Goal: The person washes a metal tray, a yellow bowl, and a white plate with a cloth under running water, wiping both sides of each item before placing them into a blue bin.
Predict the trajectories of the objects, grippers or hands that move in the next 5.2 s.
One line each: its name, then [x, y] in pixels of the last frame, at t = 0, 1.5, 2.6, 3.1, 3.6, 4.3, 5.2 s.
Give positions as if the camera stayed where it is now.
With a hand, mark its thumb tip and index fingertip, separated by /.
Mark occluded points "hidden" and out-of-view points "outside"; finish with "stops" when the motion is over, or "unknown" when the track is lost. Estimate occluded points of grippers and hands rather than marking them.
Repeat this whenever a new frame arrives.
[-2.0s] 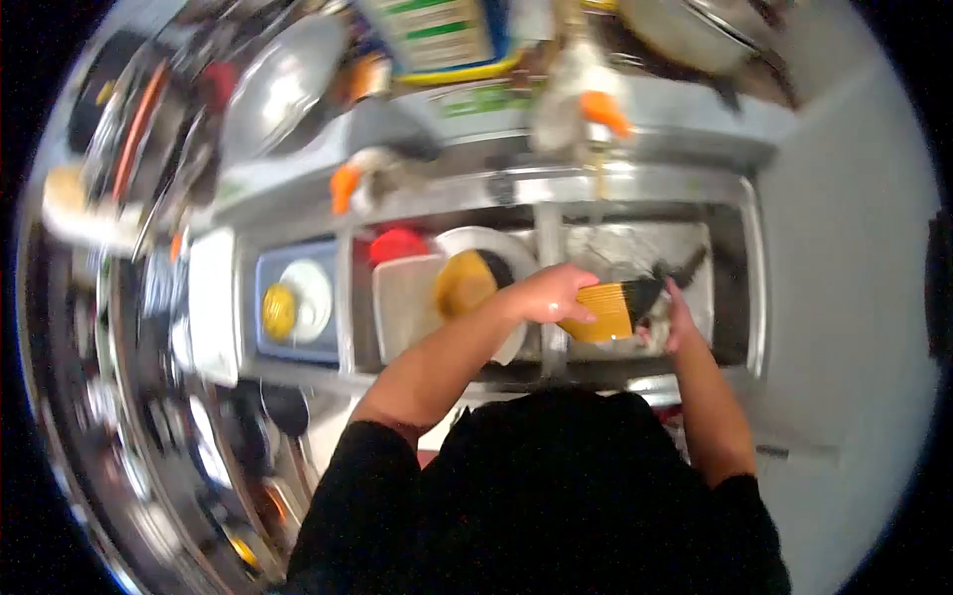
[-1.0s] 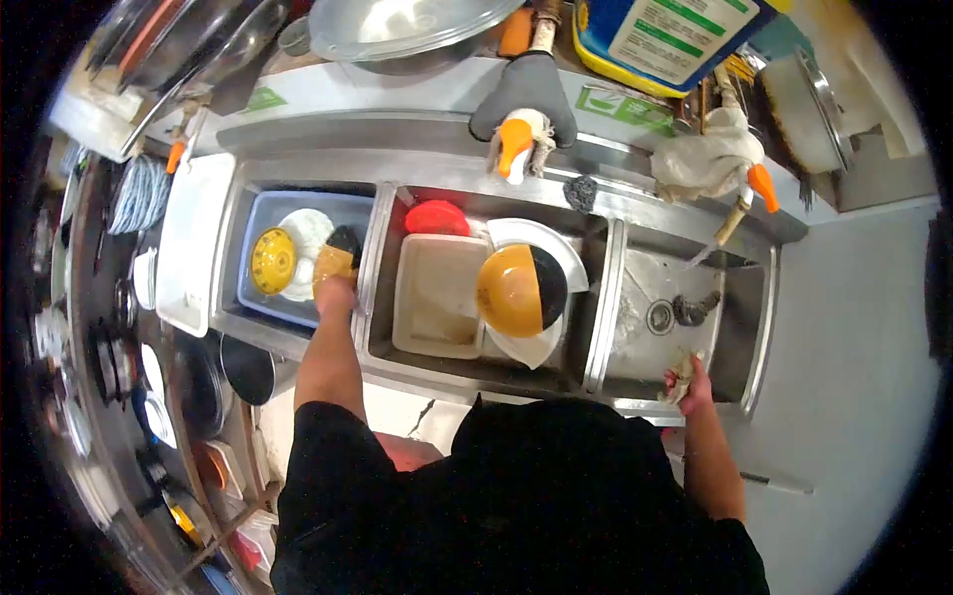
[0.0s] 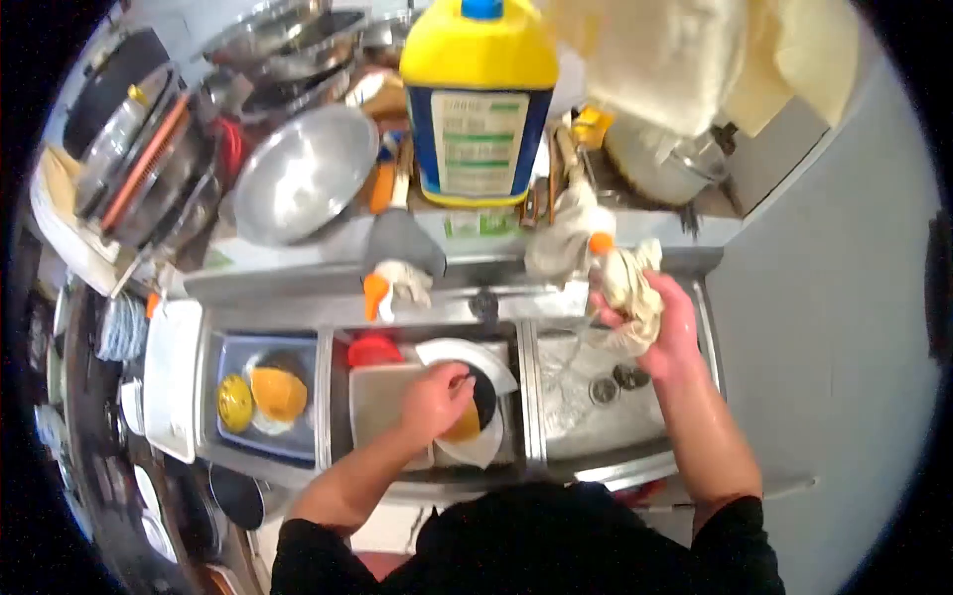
large yellow and black bowl: [465, 403] [453, 400] [531, 391] [585, 367] [584, 360] [589, 367] [593, 364]
off-white dishcloth: [631, 295] [648, 384] [600, 402] [635, 380] [556, 384] [579, 341] [547, 340]
left hand: [464, 379]/[459, 369] [436, 414]/[428, 408] [502, 419]/[505, 412] [547, 389]/[554, 363] [545, 390]/[547, 360] [557, 389]/[557, 361] [562, 391]/[559, 366]
right hand: [647, 270]/[607, 265] [663, 363]/[650, 359] [613, 366]/[598, 372] [629, 372]/[625, 367] [565, 396]/[554, 382] [575, 351]/[575, 342] [548, 330]/[553, 327]

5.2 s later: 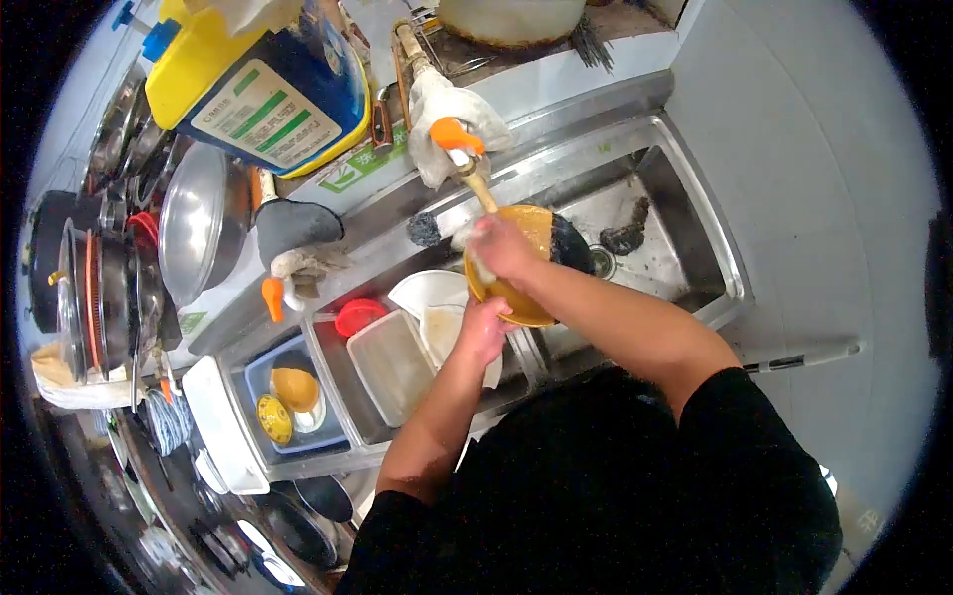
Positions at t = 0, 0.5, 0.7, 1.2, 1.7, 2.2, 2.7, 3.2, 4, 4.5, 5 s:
large yellow and black bowl: [527, 263] [529, 258] [537, 254] [514, 246] [502, 249] [489, 244] [497, 257] [502, 263] [501, 268] [536, 291] [513, 268]
off-white dishcloth: [476, 250] [482, 245] [483, 253] [472, 293] [482, 279] [496, 286] [525, 215] [515, 257] [530, 272] [497, 245] [533, 270]
left hand: [505, 303]/[499, 274] [512, 295]/[503, 265] [516, 295]/[501, 263] [465, 291]/[483, 264] [456, 279]/[471, 260] [434, 255]/[451, 237] [447, 257]/[461, 247] [462, 261]/[469, 250] [479, 297]/[476, 264] [502, 313]/[499, 282] [497, 301]/[479, 266]
right hand: [472, 239]/[479, 232] [470, 232]/[478, 229] [485, 227]/[497, 222] [472, 285]/[478, 279] [486, 308]/[475, 288] [516, 304]/[495, 287] [552, 241]/[529, 221] [512, 254]/[512, 243] [530, 257]/[523, 249] [520, 264]/[507, 254] [540, 266]/[533, 254]

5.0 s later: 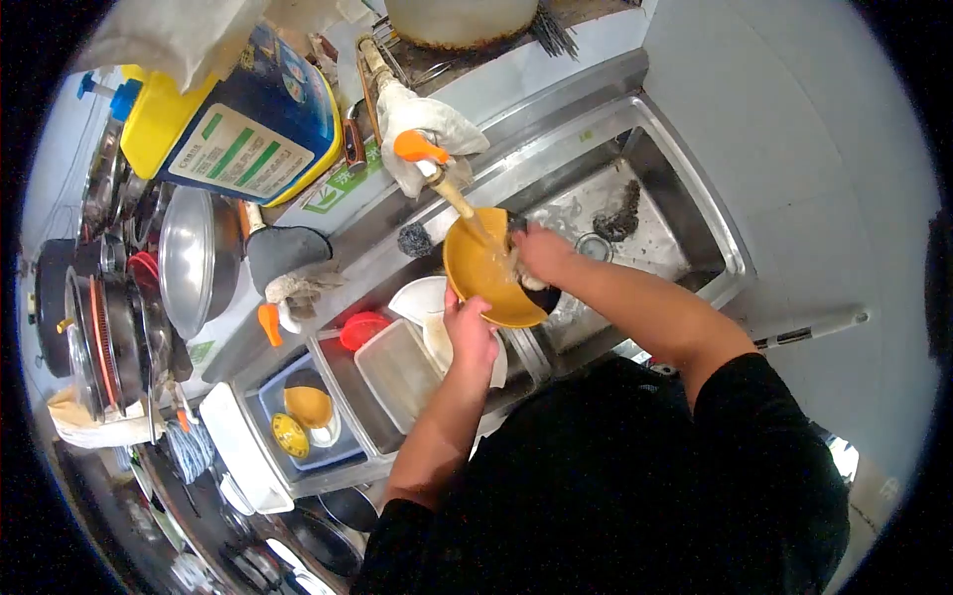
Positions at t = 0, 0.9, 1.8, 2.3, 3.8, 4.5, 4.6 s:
large yellow and black bowl: [499, 269] [512, 276] [491, 271] [516, 259] [510, 246] [508, 255] [499, 257]
off-white dishcloth: [523, 268] [502, 236] [512, 269] [468, 289] [495, 283] [577, 215] [559, 204]
left hand: [486, 304]/[465, 271] [492, 308]/[472, 272] [478, 312]/[462, 276] [476, 309]/[489, 279] [480, 262]/[471, 249] [463, 270]/[473, 244] [471, 283]/[478, 247]
right hand: [529, 263]/[521, 252] [509, 237]/[507, 220] [521, 283]/[503, 268] [485, 306]/[469, 294] [501, 309]/[484, 275] [558, 218]/[551, 213] [542, 216]/[537, 205]

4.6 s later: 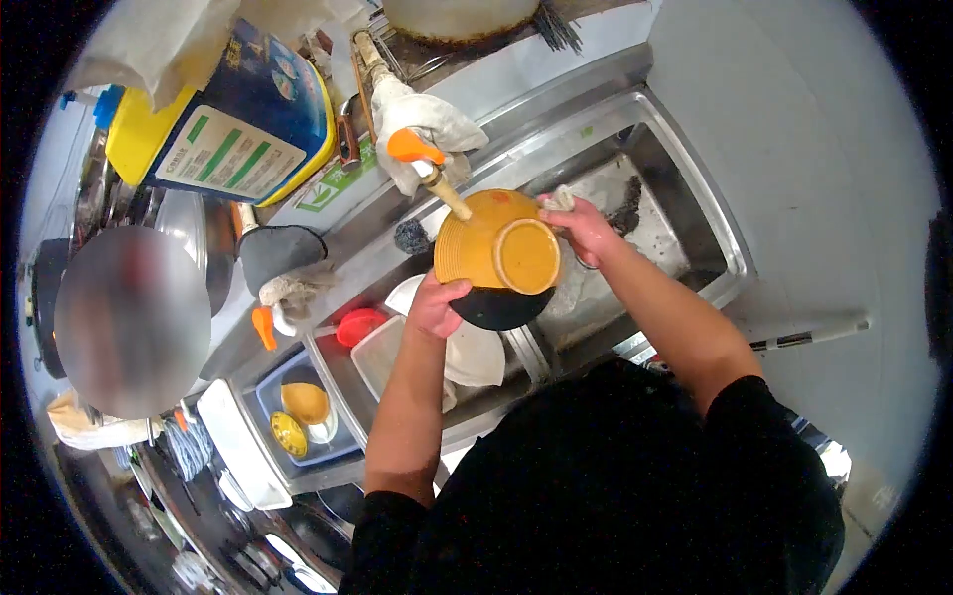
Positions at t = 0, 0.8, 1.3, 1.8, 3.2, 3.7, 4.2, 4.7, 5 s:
large yellow and black bowl: [497, 259] [496, 277] [476, 253] [461, 256] [467, 258] [493, 262] [502, 279] [524, 266] [520, 316]
off-white dishcloth: [560, 204] [456, 242] [485, 279] [503, 256] [511, 232] [544, 268] [561, 287] [576, 292] [562, 317]
left hand: [468, 286]/[476, 248] [484, 285]/[482, 261] [433, 260]/[454, 242] [425, 272]/[442, 249] [449, 278]/[446, 252] [514, 300]/[515, 282] [508, 296]/[490, 257] [488, 320]/[490, 290] [472, 366]/[464, 346]
right hand: [542, 216]/[537, 205] [455, 247]/[461, 220] [493, 298]/[478, 273] [504, 267]/[514, 240] [518, 258]/[510, 242] [536, 236]/[522, 238] [547, 264]/[527, 258] [574, 242]/[544, 245] [547, 264]/[525, 295]

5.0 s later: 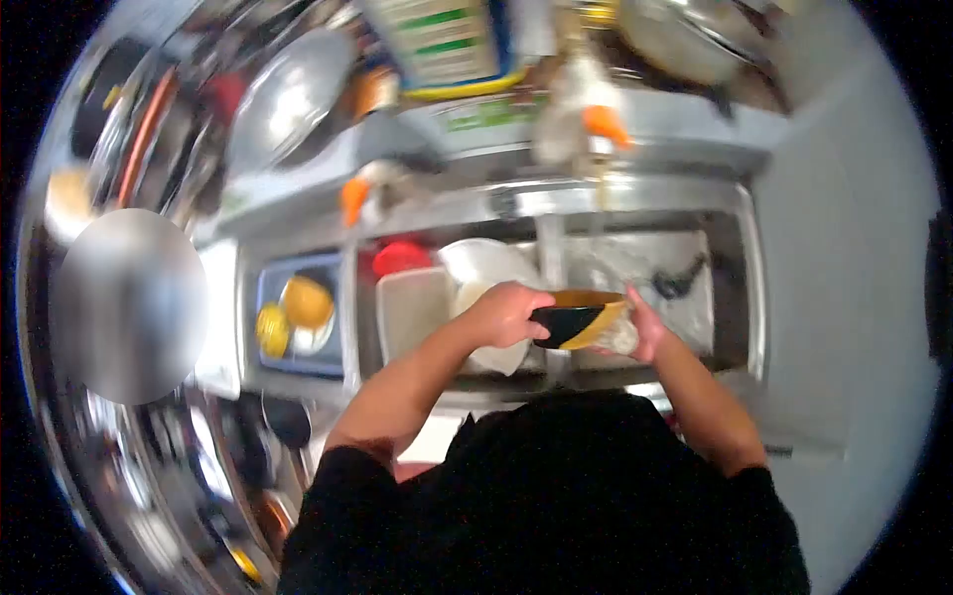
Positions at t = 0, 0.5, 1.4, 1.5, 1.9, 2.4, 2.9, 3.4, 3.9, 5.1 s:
large yellow and black bowl: [578, 318] [323, 304] [308, 299] stops
white leaf-shaped plate: [491, 327] [491, 327] [491, 327] [491, 327] [496, 313] [525, 295] [604, 278] [604, 277] [597, 279] [599, 264]
off-white dishcloth: [619, 335] [629, 334] [625, 359] [626, 362] [646, 373] [593, 320] [637, 235] [622, 225] [617, 233] [574, 223]
left hand: [540, 337]/[541, 316] [323, 333]/[315, 322] [409, 325]/[408, 327] [466, 350]/[469, 351] [500, 349]/[502, 349] [509, 333]/[513, 310] [570, 315]/[582, 282] [573, 305]/[588, 278] [565, 313]/[577, 281] [564, 303]/[572, 273]
right hand: [631, 283]/[596, 302] [637, 302]/[619, 317] [637, 332]/[620, 341] [638, 336]/[620, 344] [658, 349]/[638, 353] [598, 309]/[597, 300] [630, 238]/[639, 212] [613, 234]/[616, 213] [605, 236]/[625, 221] [572, 242]/[579, 211]

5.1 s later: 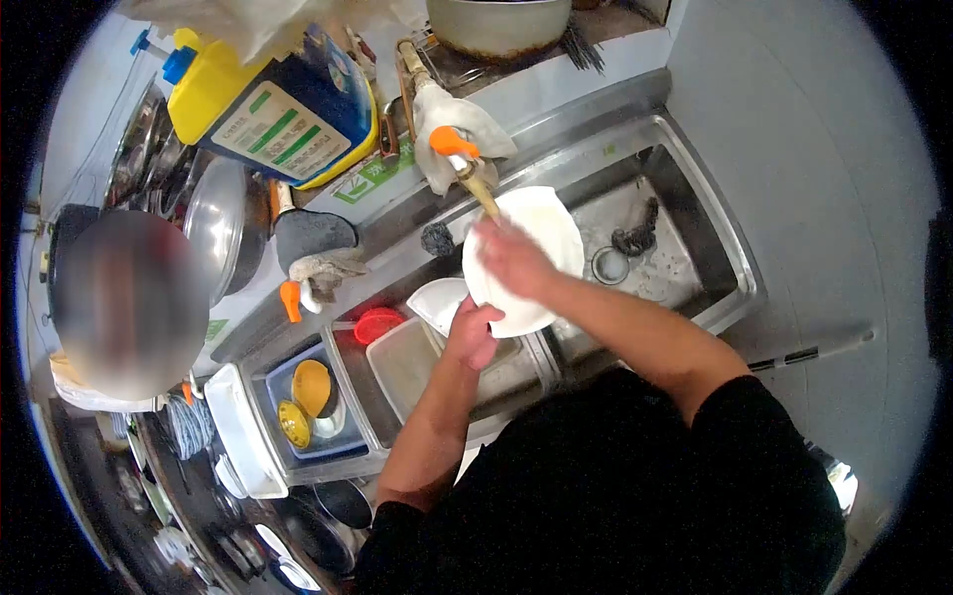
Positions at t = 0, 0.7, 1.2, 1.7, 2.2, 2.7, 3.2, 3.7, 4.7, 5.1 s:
white leaf-shaped plate: [524, 262] [495, 256] [509, 278] [516, 284] [516, 273] [498, 271] [524, 270] [543, 252] [515, 262] [508, 257]
off-white dishcloth: [482, 237] [510, 238] [528, 239] [531, 228] [515, 229] [530, 294] [589, 243] [473, 273] [515, 279] [509, 229]
left hand: [501, 314]/[501, 282] [472, 299]/[476, 273] [486, 320]/[488, 291] [493, 332]/[494, 295] [496, 321]/[497, 286] [475, 308]/[477, 279] [450, 282]/[481, 270] [462, 268]/[487, 249] [432, 266]/[463, 248] [433, 269]/[462, 249]
right hand: [487, 254]/[483, 223] [528, 311]/[502, 293] [528, 259]/[531, 227] [528, 229]/[533, 205] [515, 249]/[515, 224] [550, 307]/[525, 289] [571, 245]/[574, 238] [470, 277]/[463, 251] [533, 303]/[512, 290] [521, 266]/[516, 239]

